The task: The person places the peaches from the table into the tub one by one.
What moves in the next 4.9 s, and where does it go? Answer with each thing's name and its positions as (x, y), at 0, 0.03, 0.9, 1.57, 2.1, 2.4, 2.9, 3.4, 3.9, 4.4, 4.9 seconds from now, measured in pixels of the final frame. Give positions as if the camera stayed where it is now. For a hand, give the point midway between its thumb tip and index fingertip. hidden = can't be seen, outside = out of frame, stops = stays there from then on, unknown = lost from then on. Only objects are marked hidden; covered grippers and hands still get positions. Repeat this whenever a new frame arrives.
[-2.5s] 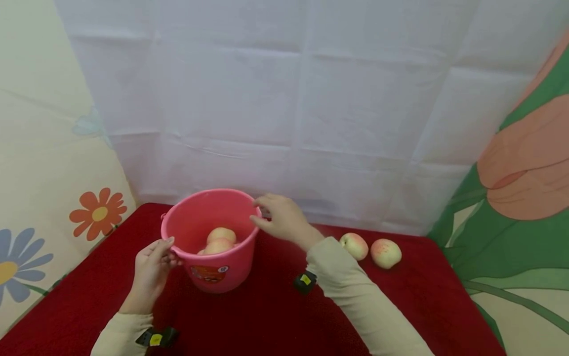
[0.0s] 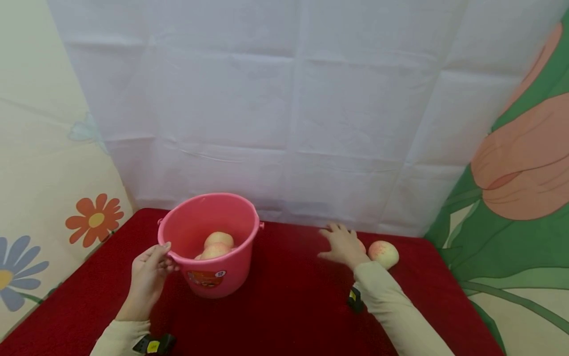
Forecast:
yellow peach with red blush: hidden hidden (346, 249) (345, 249) (346, 248) (346, 247) (344, 245) (345, 243) (347, 238) (350, 233) (351, 227)
right hand: (321, 245) (322, 246) (338, 252) (342, 252) (345, 251) (345, 249) (342, 248) (344, 246) (346, 241) (350, 236) (351, 229)

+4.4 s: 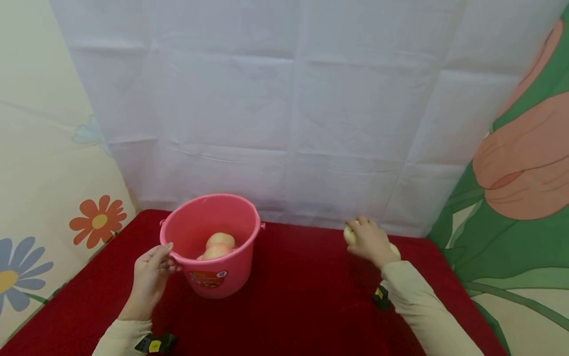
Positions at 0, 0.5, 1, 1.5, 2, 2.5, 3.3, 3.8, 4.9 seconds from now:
yellow peach with red blush: (351, 233) (352, 227) (352, 221) (351, 217) (350, 209) (348, 204) (334, 197) (323, 195) (301, 194)
right hand: (351, 237) (352, 229) (352, 224) (351, 218) (350, 210) (348, 206) (333, 198) (323, 196) (299, 194)

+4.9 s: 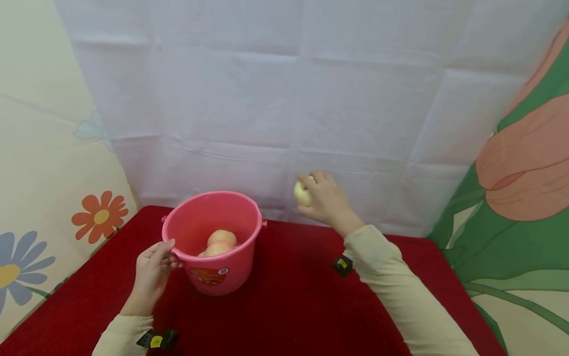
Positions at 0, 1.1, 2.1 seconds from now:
yellow peach with red blush: (303, 193) (281, 190) (252, 192)
right hand: (301, 193) (277, 190) (248, 191)

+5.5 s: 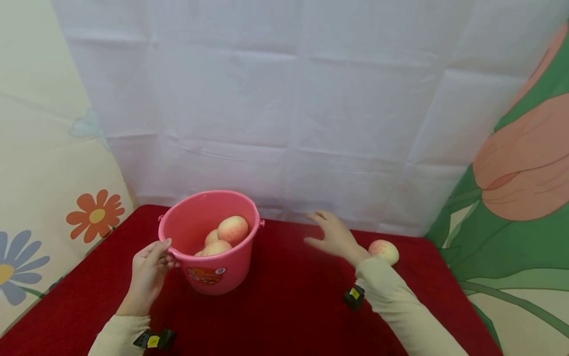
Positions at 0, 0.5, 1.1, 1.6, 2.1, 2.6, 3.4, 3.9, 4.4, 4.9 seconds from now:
pink and cream peach: (383, 252) (383, 252) (383, 252) (380, 252) (378, 251) (375, 250) (376, 248) (379, 244) (377, 235) (375, 228)
right hand: (308, 230) (328, 238) (349, 242) (362, 247) (367, 248) (373, 253) (375, 247) (378, 245) (376, 234) (373, 229)

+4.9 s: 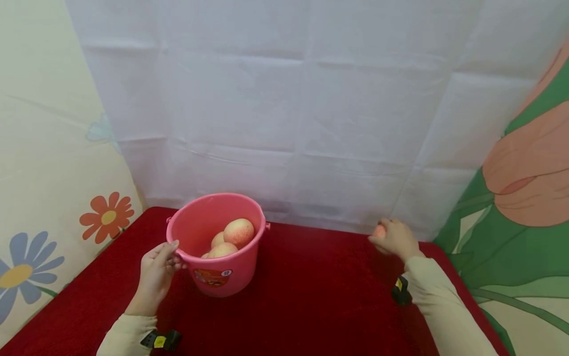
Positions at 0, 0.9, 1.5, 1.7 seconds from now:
pink and cream peach: (381, 232) (375, 222) (371, 217) hidden
right hand: (379, 233) (372, 222) (367, 217) unknown

